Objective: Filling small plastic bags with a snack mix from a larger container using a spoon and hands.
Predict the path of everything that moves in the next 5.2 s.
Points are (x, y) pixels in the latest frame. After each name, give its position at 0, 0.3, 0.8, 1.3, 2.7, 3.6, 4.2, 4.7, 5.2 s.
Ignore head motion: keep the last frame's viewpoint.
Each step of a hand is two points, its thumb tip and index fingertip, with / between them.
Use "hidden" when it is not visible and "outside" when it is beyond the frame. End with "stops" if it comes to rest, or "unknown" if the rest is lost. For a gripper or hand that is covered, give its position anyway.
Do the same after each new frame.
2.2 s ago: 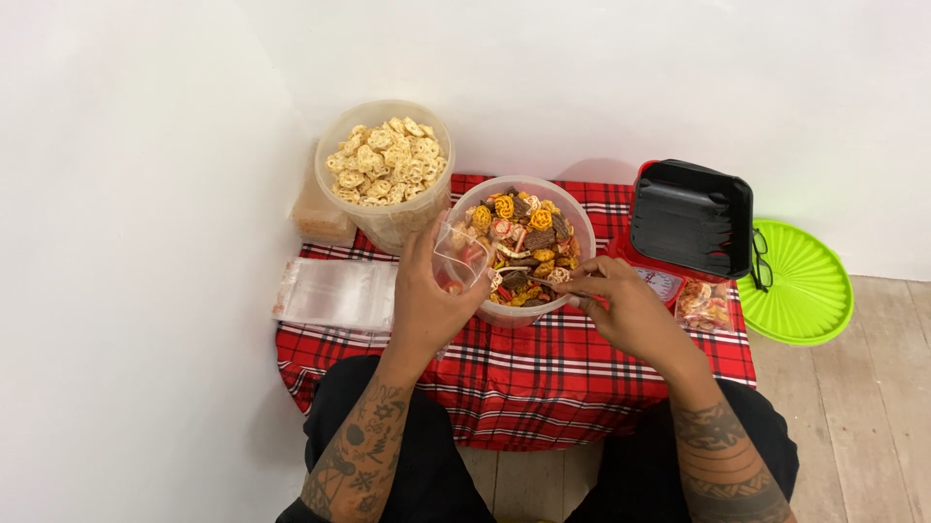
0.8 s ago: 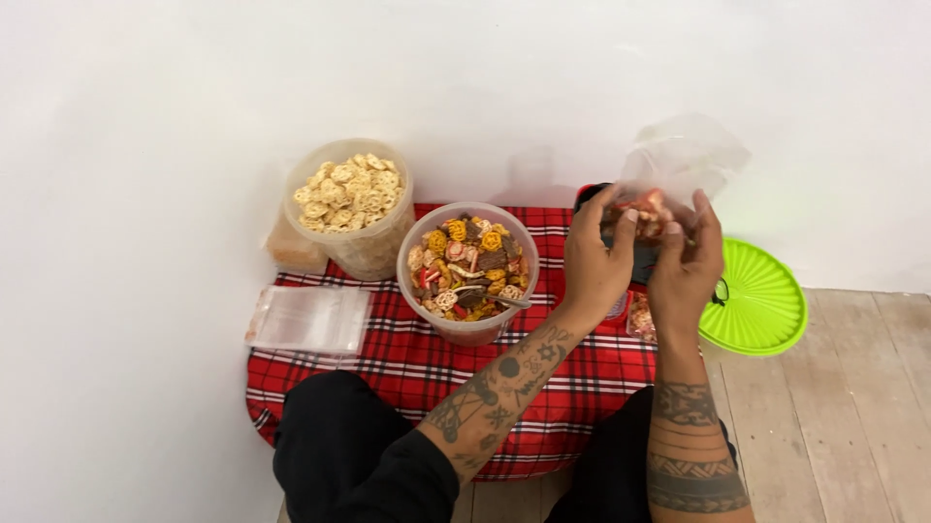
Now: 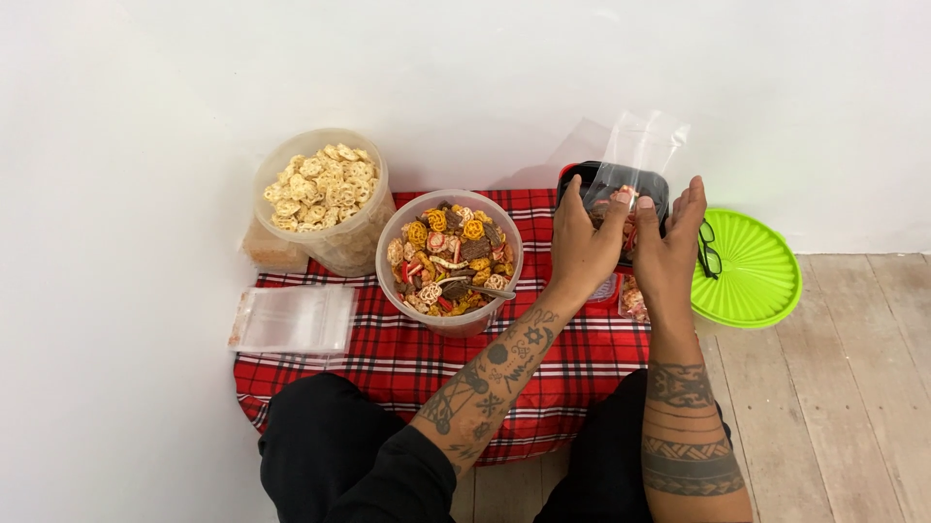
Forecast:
clear plastic bag with snack mix: (631, 186) (633, 185) (627, 178) (568, 207) (326, 272) (361, 272) (373, 266) (377, 266) (393, 283)
metal spoon: (489, 291) (489, 291) (489, 291) (489, 291) (475, 279) (497, 249) (476, 270) (465, 278) (509, 247)
left hand: (625, 197)/(578, 176) (625, 193)/(580, 178) (626, 188)/(581, 181) (615, 213)/(549, 153) (357, 272)/(308, 227) (393, 293)/(344, 223) (400, 295)/(353, 226) (404, 292)/(357, 226) (416, 318)/(387, 249)
right hand: (644, 201)/(702, 177) (643, 199)/(695, 178) (638, 209)/(685, 177) (566, 258)/(564, 263) (483, 282)/(473, 274) (528, 236)/(513, 237) (493, 254)/(483, 253) (468, 276)/(459, 269) (538, 232)/(522, 231)

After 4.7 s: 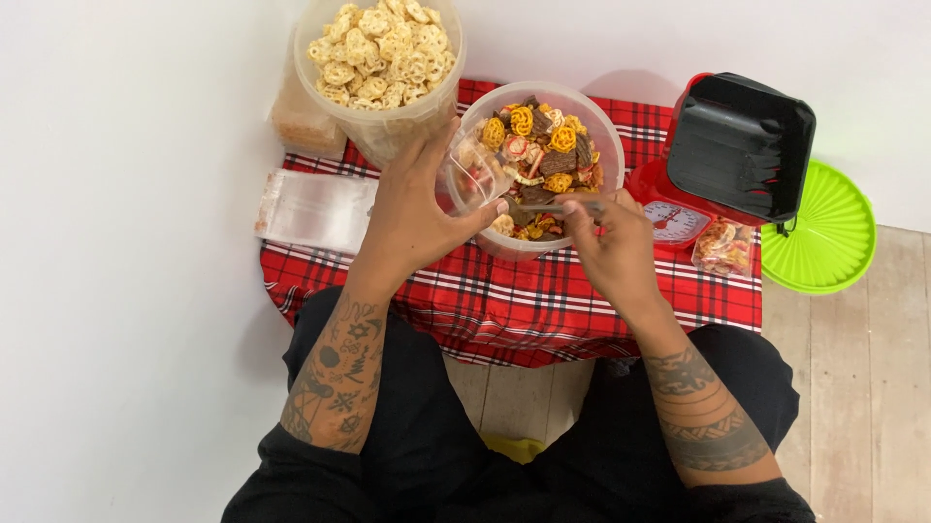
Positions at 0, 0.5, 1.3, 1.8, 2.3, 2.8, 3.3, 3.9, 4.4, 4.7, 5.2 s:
clear plastic bag with snack mix: (474, 176) (486, 199) (515, 209) (526, 218) (534, 230) (528, 218) (523, 223) (534, 239) (535, 237) stops
metal spoon: (553, 208) (622, 181) (604, 208) (598, 219) (567, 233) (548, 236) (582, 234) (569, 243) (588, 239) (606, 235) (599, 234)
left hand: (500, 213)/(458, 121) (507, 245)/(484, 156) (532, 256)/(524, 152) (543, 262)/(542, 161) (545, 275)/(552, 181) (543, 260)/(537, 161) (540, 264)/(541, 162) (567, 276)/(574, 205) (559, 287)/(562, 188) (553, 282)/(556, 174) (562, 275)/(566, 192)
right hand: (568, 206)/(557, 197) (679, 170)/(656, 165) (636, 208)/(615, 204) (623, 217)/(606, 222) (584, 231)/(568, 230) (581, 236)/(570, 233) (607, 230)/(592, 228) (601, 236)/(582, 236) (627, 241)/(604, 233) (670, 236)/(637, 231) (646, 237)/(623, 231)

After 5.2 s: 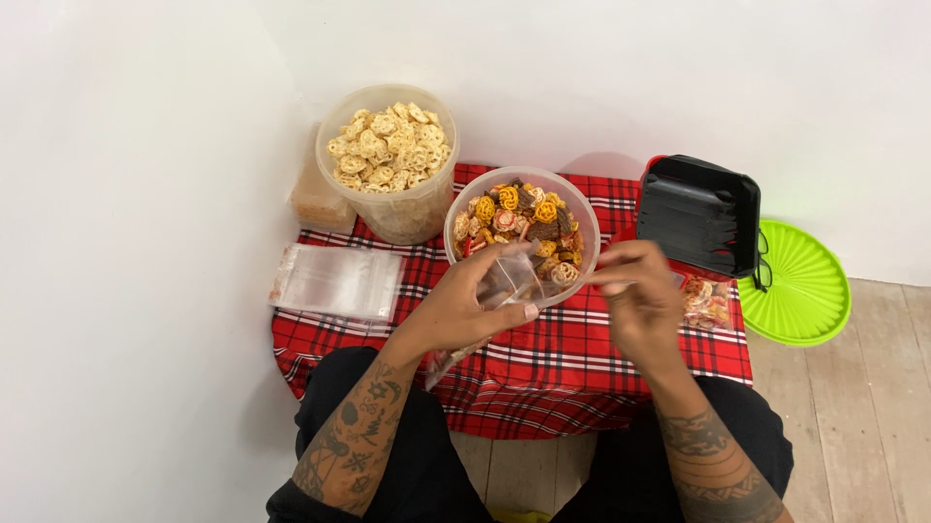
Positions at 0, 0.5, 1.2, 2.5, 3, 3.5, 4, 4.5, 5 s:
clear plastic bag with snack mix: (503, 286) (489, 276) (419, 249) (431, 238) (467, 251) (494, 269) (477, 261) (459, 249) (462, 251)
metal spoon: (567, 283) (595, 243) (508, 291) (546, 267) (590, 234) (542, 271) (579, 241) (551, 278) (530, 283)
left hand: (534, 320)/(533, 248) (521, 314)/(514, 237) (452, 237)/(413, 181) (479, 246)/(428, 179) (487, 281)/(457, 211) (518, 303)/(494, 225) (502, 293)/(480, 217) (487, 277)/(456, 204) (487, 276)/(457, 205)
right hand: (605, 282)/(587, 279) (688, 247)/(651, 246) (522, 297)/(511, 291) (575, 253)/(578, 254) (645, 221)/(631, 222) (557, 277)/(551, 274) (645, 240)/(626, 249) (562, 263)/(563, 271) (538, 277)/(537, 278)

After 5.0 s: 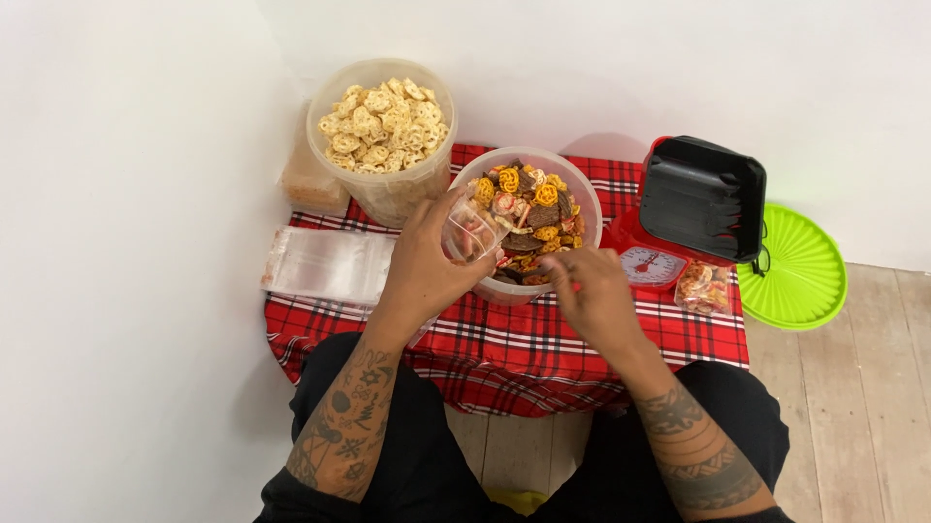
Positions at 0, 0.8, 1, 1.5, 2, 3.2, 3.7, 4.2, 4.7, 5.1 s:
clear plastic bag with snack mix: (470, 235) (490, 256) (497, 258) (494, 267) (478, 301) (491, 280) (506, 261) (505, 260) (509, 276) (512, 245)
metal spoon: (538, 270) (621, 219) (614, 229) (594, 237) (596, 258) (575, 262) (562, 268) (550, 269) (559, 265) (597, 240)
left hand: (495, 262)/(466, 188) (509, 289)/(485, 211) (521, 290)/(492, 209) (530, 290)/(515, 258) (510, 277)/(528, 255) (520, 304)/(529, 244) (518, 304)/(527, 229) (525, 295)/(532, 216) (543, 301)/(537, 238) (521, 288)/(520, 228)
right hand: (547, 264)/(545, 265) (688, 201)/(659, 210) (676, 211)/(649, 219) (648, 218)/(627, 224) (657, 261)/(644, 257) (607, 260)/(595, 252) (571, 275)/(570, 263) (563, 272)/(561, 263) (575, 258)/(562, 254) (652, 240)/(631, 258)

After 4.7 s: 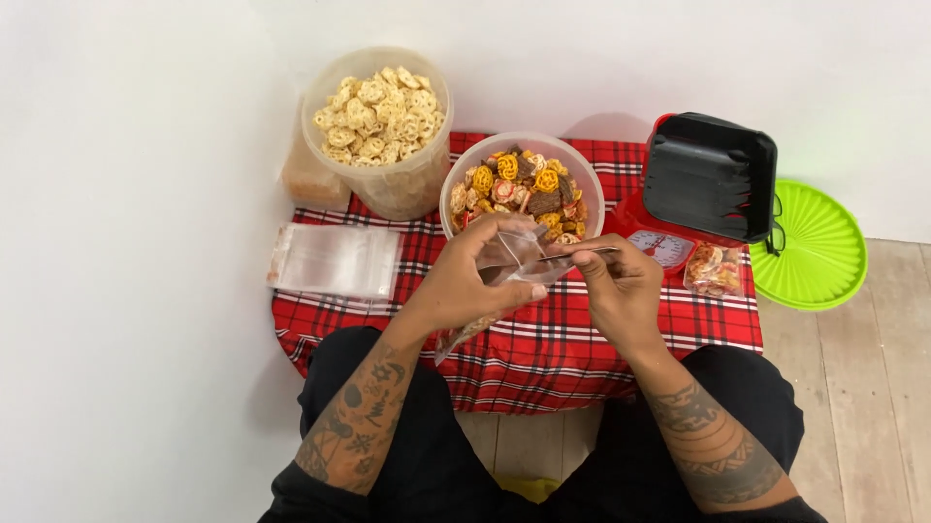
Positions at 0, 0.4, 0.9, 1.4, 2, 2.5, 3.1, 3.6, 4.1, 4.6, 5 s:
clear plastic bag with snack mix: (505, 270) (507, 238) (432, 205) (435, 204) (494, 244) (489, 264) (501, 295) (497, 281) (443, 228) (473, 217) (595, 184)
metal spoon: (556, 257) (597, 229) (564, 234) (579, 231) (641, 200) (618, 235) (574, 271) (591, 254) (537, 259) (559, 258) (559, 258)
left hand: (540, 295)/(532, 230) (517, 282)/(515, 220) (456, 218)/(426, 172) (466, 220)/(436, 173) (516, 286)/(482, 207) (493, 269)/(519, 238) (500, 257)/(541, 275) (498, 264)/(530, 250) (463, 218)/(454, 171) (506, 248)/(469, 165) (651, 214)/(576, 115)
right hand: (572, 249)/(558, 246) (651, 228)/(630, 247) (577, 229)/(578, 224) (603, 205)/(599, 210) (697, 180)/(678, 185) (653, 237)/(652, 233) (575, 271)/(580, 267) (622, 257)/(600, 255) (549, 260)/(544, 264) (560, 299)/(570, 243) (564, 282)/(596, 221)

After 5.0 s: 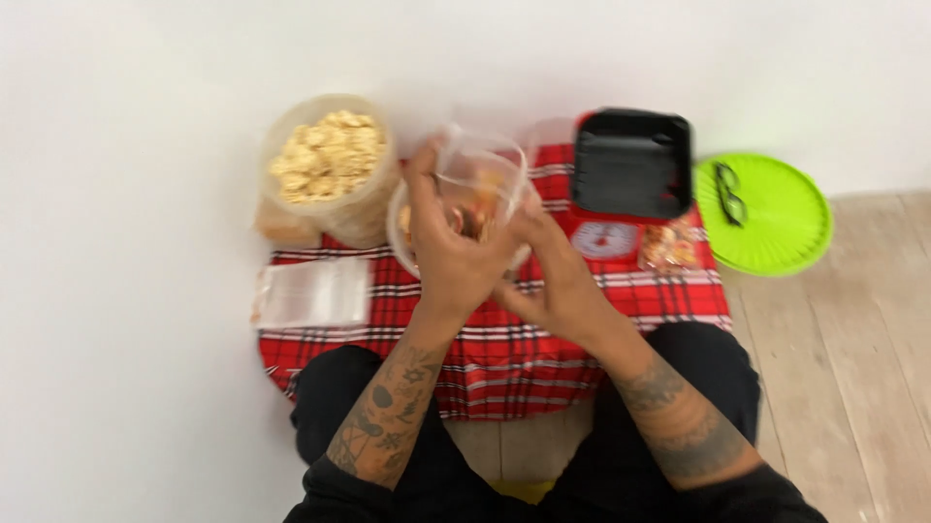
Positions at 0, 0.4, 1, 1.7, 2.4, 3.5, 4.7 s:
clear plastic bag with snack mix: (477, 189) (646, 115) (642, 132) (654, 127) (392, 155) (332, 222) (353, 225)
metal spoon: (504, 260) (504, 260) (504, 260) (504, 260) (504, 260) (477, 244) (493, 210)
left hand: (535, 207)/(445, 131) (612, 127)/(605, 73) (606, 109)/(587, 105) (630, 98)/(635, 160) (442, 164)/(339, 114) (368, 225)/(312, 189) (387, 241)/(344, 200)
right hand: (489, 283)/(503, 221) (651, 149)/(668, 103) (724, 143)/(761, 93) (691, 148)/(698, 122) (562, 193)/(552, 187) (472, 235)/(484, 239) (503, 196)/(504, 191)

